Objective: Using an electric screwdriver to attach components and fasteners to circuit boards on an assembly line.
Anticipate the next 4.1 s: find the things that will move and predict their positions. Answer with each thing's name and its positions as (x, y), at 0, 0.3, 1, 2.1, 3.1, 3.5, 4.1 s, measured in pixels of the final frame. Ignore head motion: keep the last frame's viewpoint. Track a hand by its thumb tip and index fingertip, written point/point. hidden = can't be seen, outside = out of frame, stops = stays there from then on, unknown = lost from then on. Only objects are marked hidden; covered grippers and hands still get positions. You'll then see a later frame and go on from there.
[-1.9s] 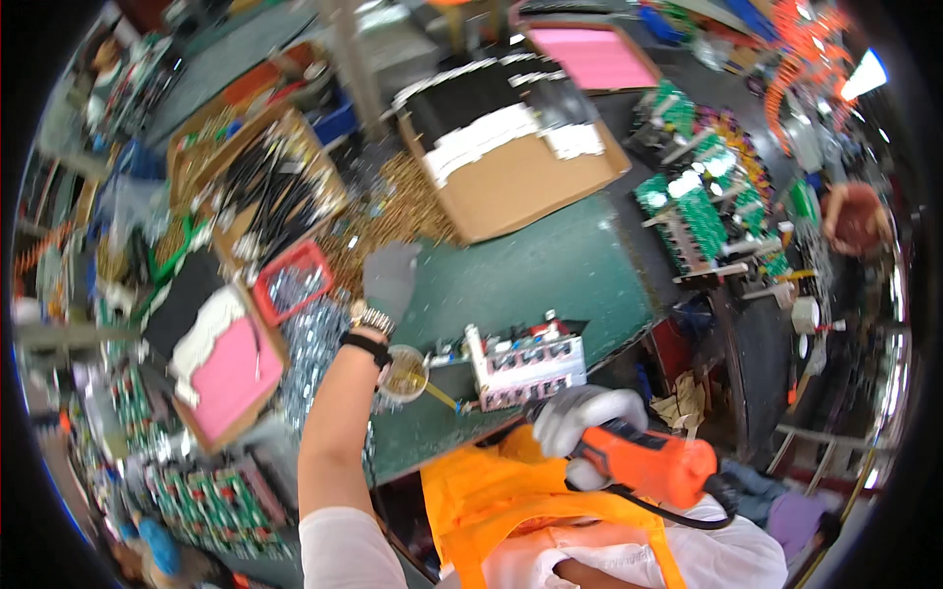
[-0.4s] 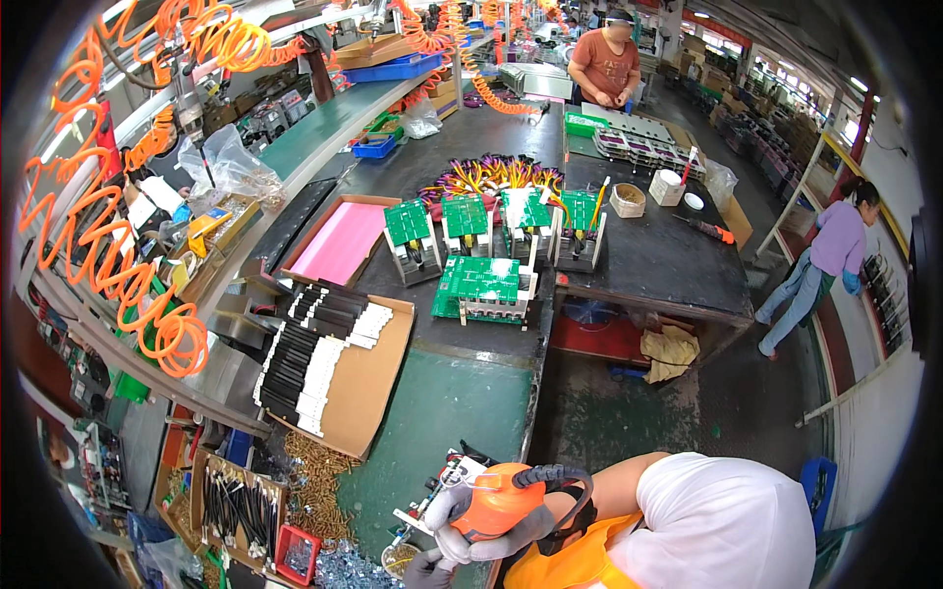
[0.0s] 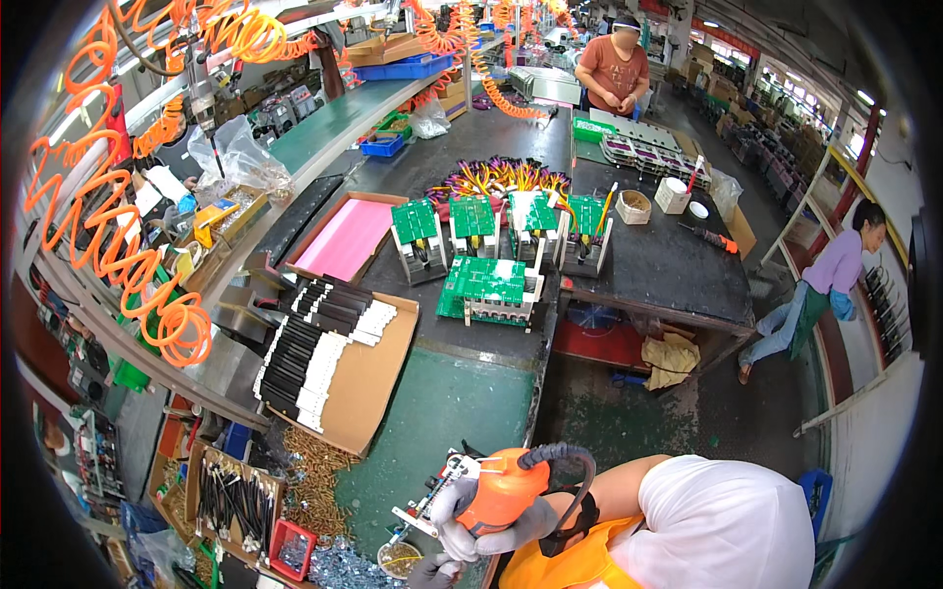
orange electric screwdriver: (501, 493) (481, 440) (422, 485) (425, 535) (456, 559) (561, 435) (633, 417)
circuit board with metal heatsink: (446, 489) (446, 489) (459, 503) stops
left hand: (456, 561)/(455, 556) (472, 563)/(458, 550) (414, 507)/(403, 495) (415, 502)/(409, 492) (410, 511)/(403, 500) (382, 419)/(378, 408) (345, 348)/(349, 357)
right hand: (487, 551)/(435, 517) (454, 502)/(433, 467) (409, 523)/(379, 481) (422, 566)/(394, 536) (429, 575)/(403, 565) (529, 477)/(503, 441) (600, 443)/(597, 406)

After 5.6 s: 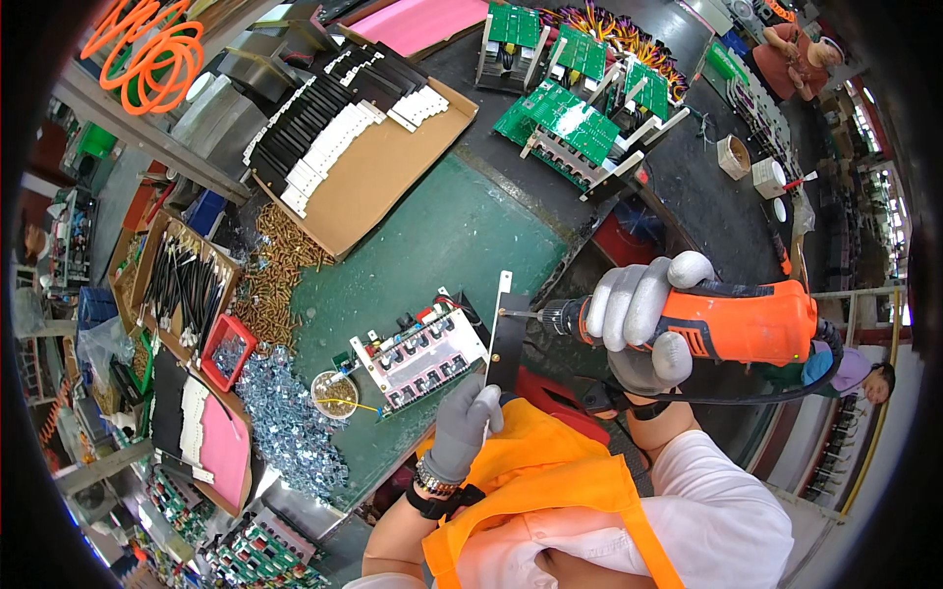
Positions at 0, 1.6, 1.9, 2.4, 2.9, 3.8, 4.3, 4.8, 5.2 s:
orange electric screwdriver: (715, 321) (598, 323) (597, 330) (570, 376) (585, 332) (535, 311) (523, 380) (539, 376) (553, 387)
black strip with white ends: (507, 336) (470, 339) (471, 339) (468, 336) (467, 335) (460, 338) stops
left hand: (493, 389)/(495, 408) (500, 359)/(512, 370) (499, 359)/(512, 368) (501, 361)/(513, 365) (503, 359)/(516, 362) (462, 415)/(466, 414) (349, 398)/(345, 393) (351, 390)/(347, 387) (350, 389)/(347, 391)
right hand: (674, 358)/(678, 264) (525, 356)/(524, 285) (525, 363)/(526, 304) (494, 395)/(500, 349) (502, 349)/(510, 292) (469, 346)/(477, 289) (473, 409)/(464, 335) (489, 411)/(475, 324) (498, 422)/(483, 340)

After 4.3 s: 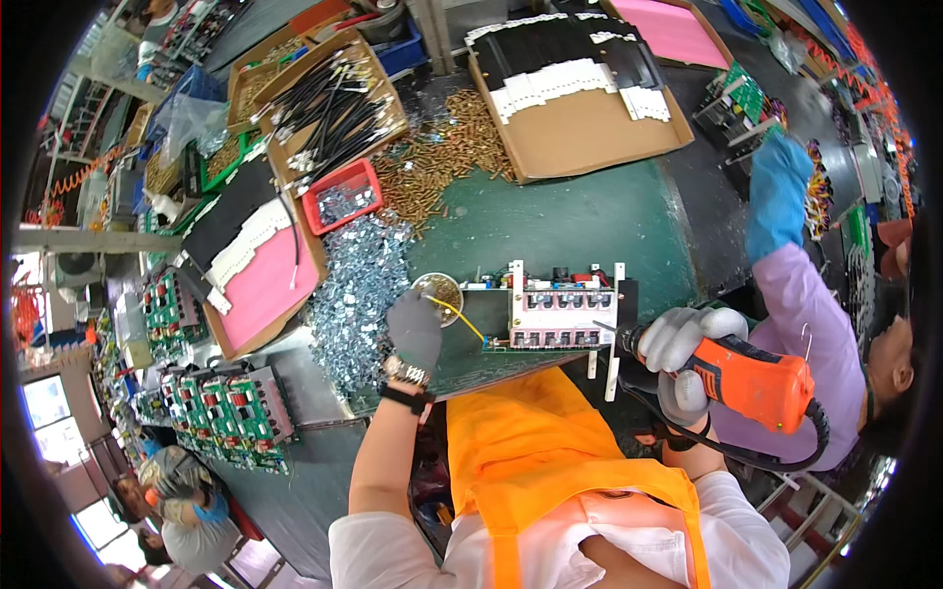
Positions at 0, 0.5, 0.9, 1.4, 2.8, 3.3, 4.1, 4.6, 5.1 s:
orange electric screwdriver: (740, 377) (740, 380) (746, 392) (766, 405) (751, 379) (725, 345) (729, 355) (748, 360) (776, 373)
left hand: (435, 309)/(432, 303) (439, 303)/(435, 298) (439, 302)/(434, 302) (444, 320)/(446, 314) (484, 384)/(492, 371) (357, 207)/(361, 198) (353, 192)/(352, 187) (343, 193)/(345, 188) (440, 302)/(449, 294)
right hand: (680, 384)/(710, 322) (686, 392)/(709, 318) (691, 404)/(712, 334) (731, 429)/(752, 350) (731, 403)/(729, 300) (732, 349)/(737, 270) (720, 373)/(726, 281) (738, 374)/(745, 289) (763, 403)/(774, 292)

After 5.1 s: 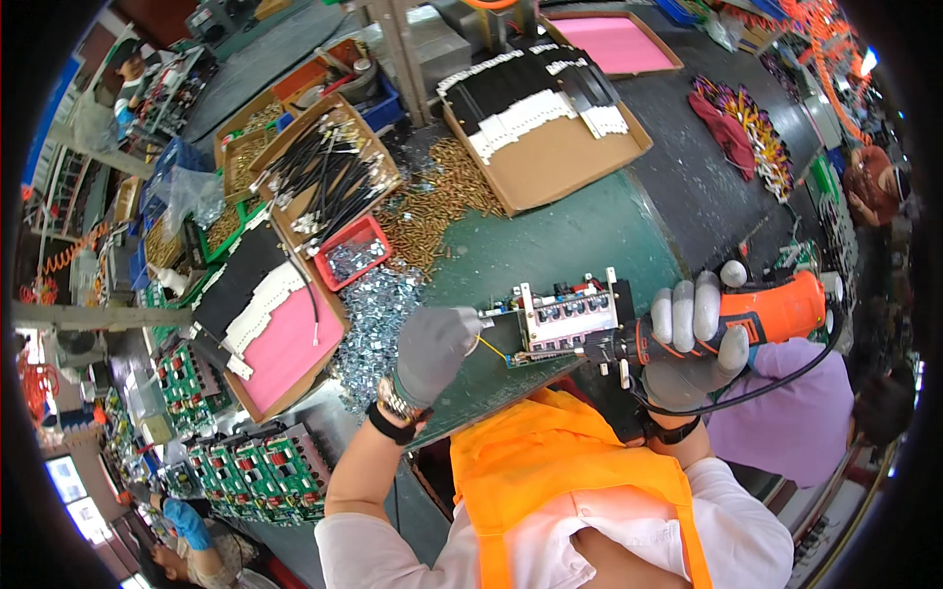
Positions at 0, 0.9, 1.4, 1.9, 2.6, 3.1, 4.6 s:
orange electric screwdriver: (748, 314) (731, 304) (711, 270) (703, 281) (685, 344) (668, 348) (659, 346)
left hand: (465, 331)/(473, 322) (498, 366)/(511, 349) (290, 272)/(288, 271) (296, 257)/(293, 265) (531, 342)/(522, 342) (528, 337)/(521, 336) (533, 347)/(526, 347)
right hand: (744, 337)/(732, 257) (712, 333)/(703, 247) (706, 276)/(694, 214) (695, 296)/(682, 230) (640, 366)/(644, 312) (614, 367)/(615, 324) (604, 374)/(602, 330)

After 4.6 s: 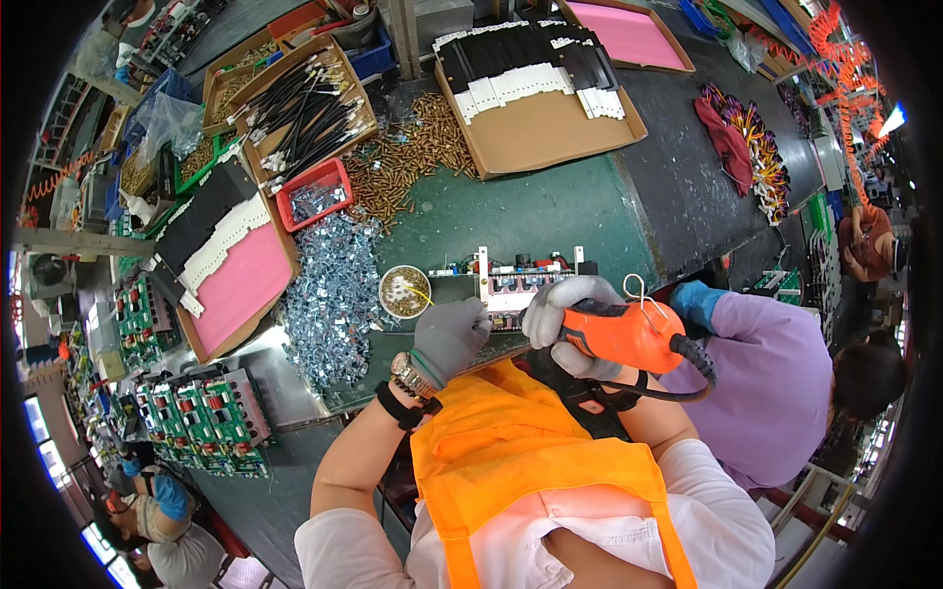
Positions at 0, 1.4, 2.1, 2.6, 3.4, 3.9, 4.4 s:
orange electric screwdriver: (619, 333) (623, 312) (617, 324) (636, 325) (627, 313) (615, 333) (613, 340)
left hand: (486, 319)/(478, 318) (487, 310)/(478, 313) (479, 299)/(472, 303) (485, 297)/(477, 301) (490, 297)/(475, 296) (495, 299)/(480, 295) (498, 301)/(484, 297)
right hand: (552, 354)/(554, 303) (552, 320)/(567, 267) (549, 333)/(562, 282) (569, 334)/(585, 278) (561, 318)/(579, 272) (547, 335)/(560, 297) (542, 342)/(557, 295)

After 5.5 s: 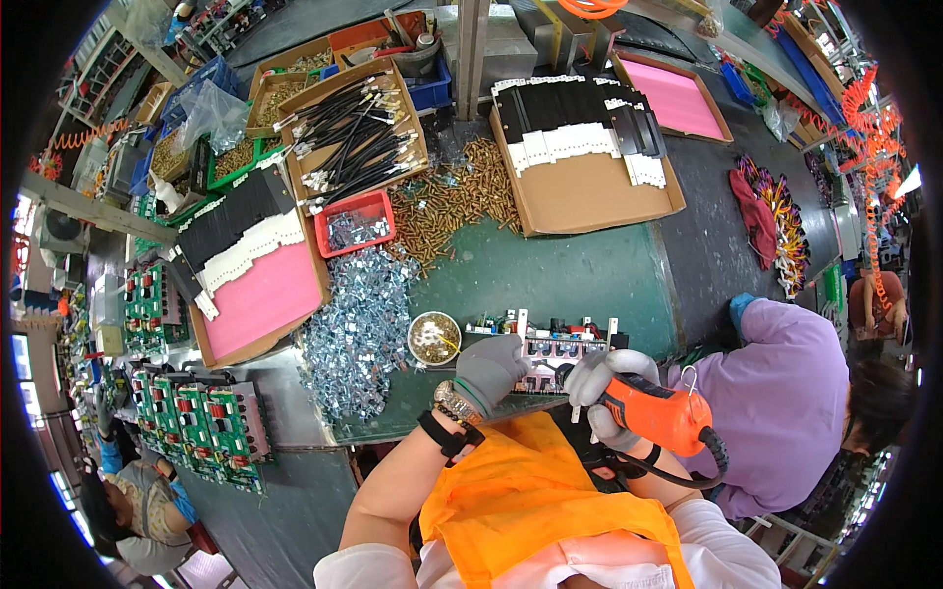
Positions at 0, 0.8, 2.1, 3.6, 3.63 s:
orange electric screwdriver: (651, 411) (654, 407) (644, 412) (646, 330) (643, 330)
right hand: (585, 411)/(610, 359) (589, 410)/(612, 351) (574, 409)/(596, 364) (642, 328)/(637, 299) (639, 329)/(629, 305)

